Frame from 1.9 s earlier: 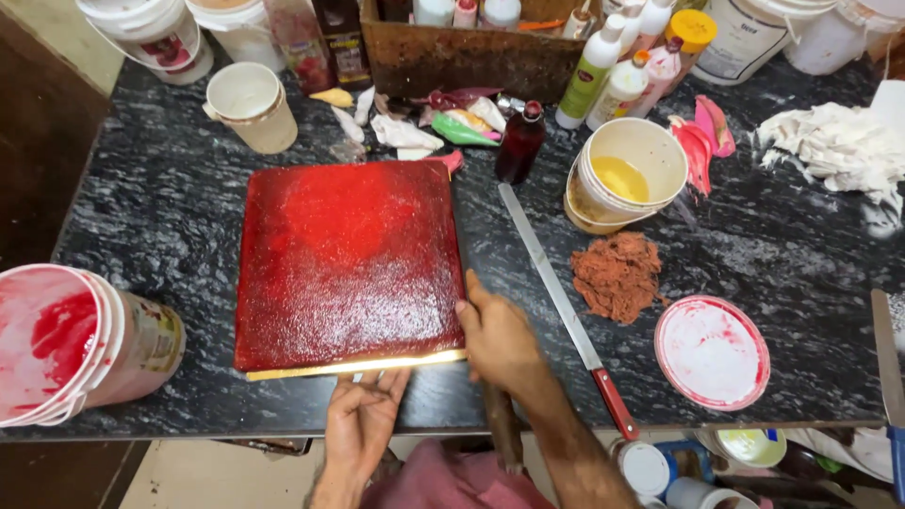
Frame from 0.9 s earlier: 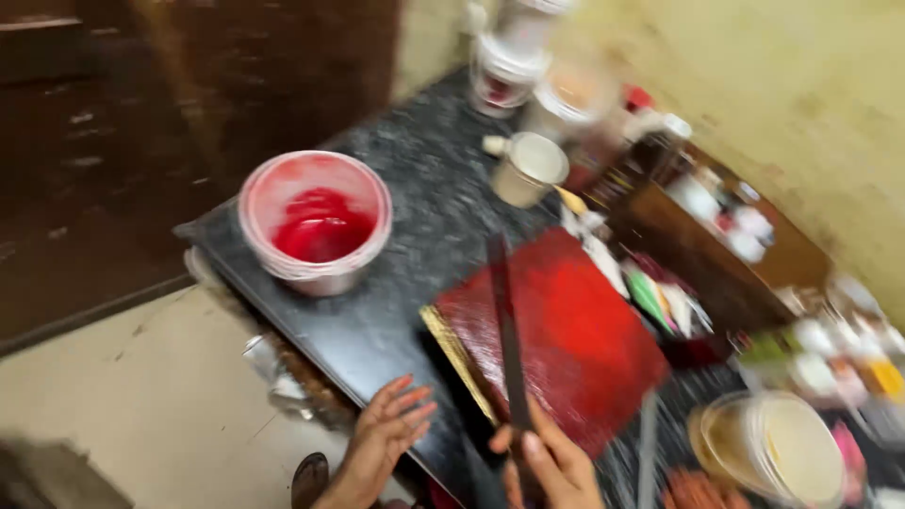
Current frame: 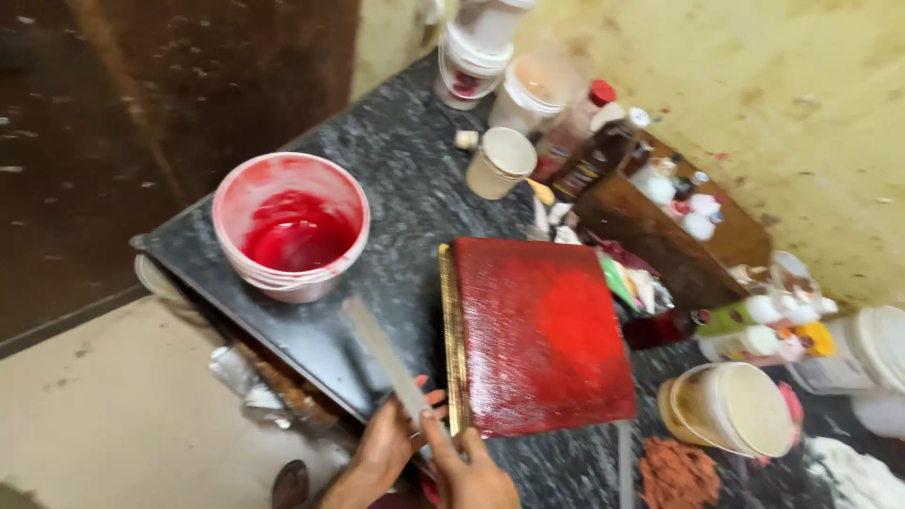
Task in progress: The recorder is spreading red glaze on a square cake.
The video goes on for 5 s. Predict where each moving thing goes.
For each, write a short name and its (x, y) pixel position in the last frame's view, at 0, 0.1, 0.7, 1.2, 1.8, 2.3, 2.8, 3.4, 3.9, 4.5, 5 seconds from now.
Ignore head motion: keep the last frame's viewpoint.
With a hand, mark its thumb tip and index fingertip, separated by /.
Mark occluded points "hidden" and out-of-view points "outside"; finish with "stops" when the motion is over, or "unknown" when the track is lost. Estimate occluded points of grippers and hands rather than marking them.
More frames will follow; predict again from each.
square red glazed cake on gold board: (537, 335) (532, 335) (525, 348) (512, 356) (515, 356) (512, 355) (515, 358) (555, 353) (563, 355) (561, 372) (583, 362)
long palette knife with wooden handle: (402, 385) (470, 353) (515, 369) (548, 449) (519, 289) (581, 440) (588, 432) outside (563, 464) (673, 462) (627, 471)
left hand: (401, 390)/(420, 388) (403, 381)/(439, 382) (402, 388)/(448, 382) (393, 396)/(450, 387) (444, 420)/(477, 405) (433, 409)/(478, 395) (391, 367)/(447, 350) (404, 369)/(459, 366) (431, 394)/(484, 405) (392, 381)/(441, 378) (434, 379)/(466, 366)
right hand: (449, 474)/(434, 417) (505, 460)/(497, 404) (562, 432)/(546, 389) (632, 498)/(592, 470) (578, 296)/(533, 279) (657, 448)/(608, 421) (687, 434)/(620, 417) outside outside/(579, 500) outside/(673, 486) (629, 490)/(628, 459)

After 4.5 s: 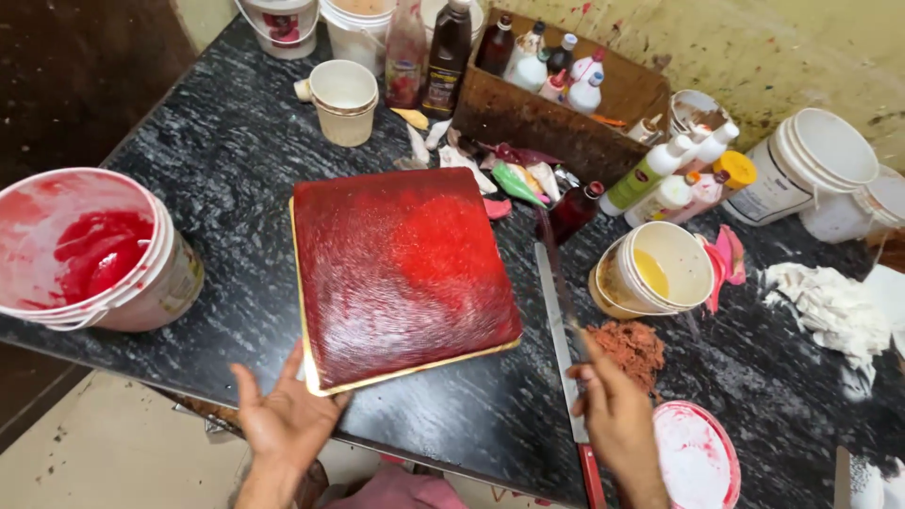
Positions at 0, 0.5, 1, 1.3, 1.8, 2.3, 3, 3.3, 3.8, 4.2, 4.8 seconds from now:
square red glazed cake on gold board: (403, 276) (407, 257) (416, 253) (431, 252) (442, 260) (432, 250) (425, 237) (387, 246) (333, 263) stops
long palette knife with wooden handle: (568, 311) (536, 337) (514, 361) (494, 413) (482, 387) (527, 323) (489, 466) (472, 397) (64, 258) (213, 321) (131, 275)
left hand: (227, 363)/(311, 332) (244, 347)/(312, 312) (281, 354)/(325, 318) (314, 352)/(343, 316) (313, 366)/(350, 328) (298, 350)/(338, 319) (307, 337)/(340, 304) (308, 350)/(328, 324) (83, 347)/outside (100, 343)/(3, 292) (110, 340)/(7, 286)
right hand: (579, 371)/(576, 333) (537, 355)/(538, 324) (521, 379)/(518, 346) (500, 459)/(500, 421) (468, 422)/(476, 376) (527, 334)/(533, 305) outside/(508, 499) (507, 477)/(485, 430) (125, 315)/(97, 275) (279, 382)/(241, 340) (152, 287)/(158, 312)

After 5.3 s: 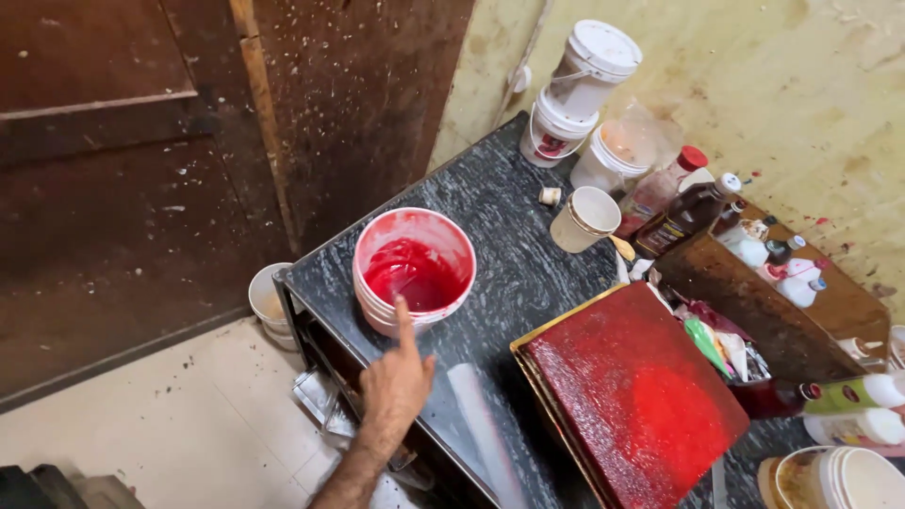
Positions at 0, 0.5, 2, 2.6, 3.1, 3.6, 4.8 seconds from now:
square red glazed cake on gold board: (632, 394) (632, 394) (652, 404) (658, 420) (671, 422) (687, 423) (660, 410)
long palette knife with wooden handle: hidden hidden outside outside outside outside (763, 488)
left hand: (433, 357)/(392, 295) (438, 357)/(397, 284) (517, 424)/(551, 412) (544, 460)/(554, 434) (576, 500)/(572, 438) outside/(592, 449) outside/(564, 434)

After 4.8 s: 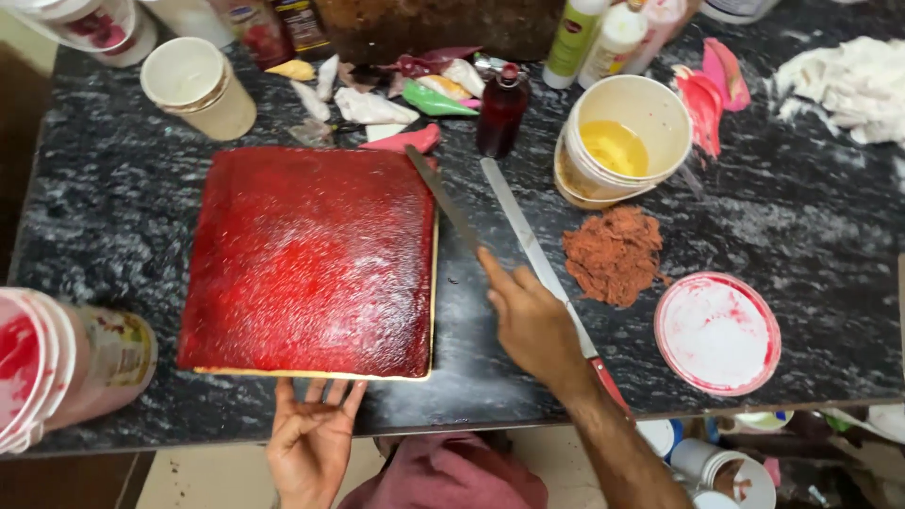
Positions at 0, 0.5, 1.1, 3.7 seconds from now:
long palette knife with wooden handle: (464, 229) (378, 345) (363, 371) hidden
left hand: (318, 418)/(291, 347) (323, 407)/(292, 340) (329, 399)/(293, 336) unknown
right hand: (493, 289)/(489, 243) (438, 421)/(416, 376) (436, 425)/(407, 381) outside

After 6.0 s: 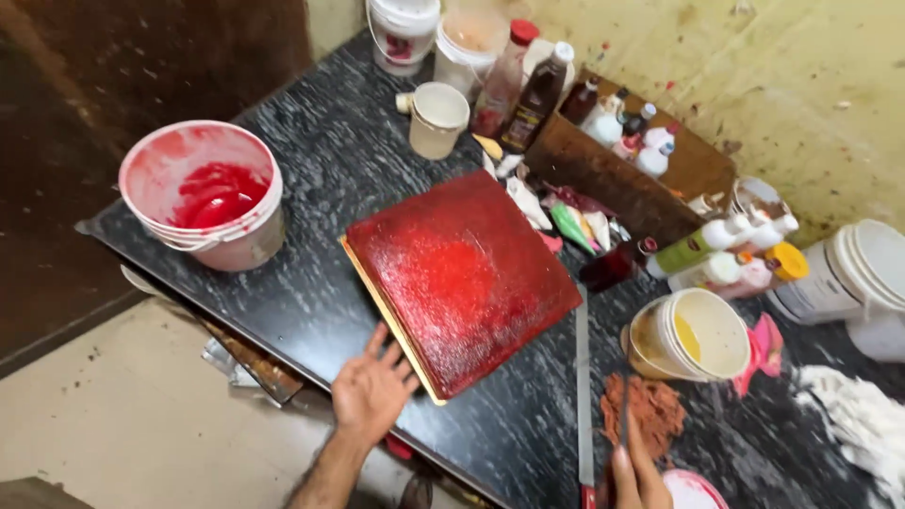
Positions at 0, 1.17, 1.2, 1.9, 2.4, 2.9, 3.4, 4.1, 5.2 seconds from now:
square red glazed cake on gold board: (461, 281) (472, 288) (471, 287) (476, 280) (481, 284) (456, 284) (461, 274) (466, 277) (475, 283)
long palette knife with wooden handle: hidden (530, 385) (531, 388) (538, 453) (559, 399) (587, 360) (584, 390) outside (529, 433)
left hand: (366, 356)/(391, 323) (370, 354)/(407, 340) (371, 354)/(407, 340) (426, 375)/(426, 346) (451, 405)/(435, 346) (404, 395)/(397, 337) (421, 388)/(407, 331) (445, 404)/(425, 347) (451, 416)/(461, 364)

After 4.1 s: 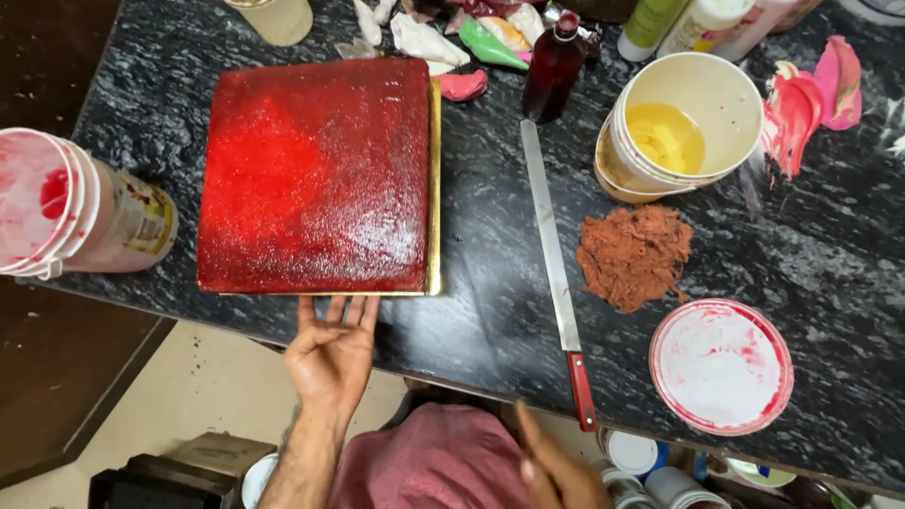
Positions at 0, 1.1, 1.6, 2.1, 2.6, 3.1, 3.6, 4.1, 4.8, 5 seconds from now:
square red glazed cake on gold board: (320, 177) (339, 178) (328, 175) (327, 164) (332, 175) (326, 187) (331, 182) (346, 188) (339, 192) (351, 186)
long palette knife with wooden handle: (506, 389) (465, 321) (509, 299) (463, 344) (452, 302) (490, 116) (458, 165) (432, 130) (364, 122) (308, 192)
left hand: (337, 331)/(311, 274) (354, 338)/(365, 275) (355, 328)/(363, 277) (365, 319)/(368, 263) (377, 323)/(382, 263) (352, 337)/(359, 280) (272, 301)/(294, 260) (234, 271)/(279, 243) (236, 268)/(279, 237) (235, 268)/(284, 244)
right hand: (525, 461)/(517, 407) (470, 373)/(474, 329) (518, 365)/(515, 321) (478, 424)/(480, 372) (441, 342)/(450, 288) (510, 206)/(511, 156) (503, 264)/(483, 218) (466, 215)/(456, 175) (411, 169)/(405, 139) (356, 236)/(345, 199)

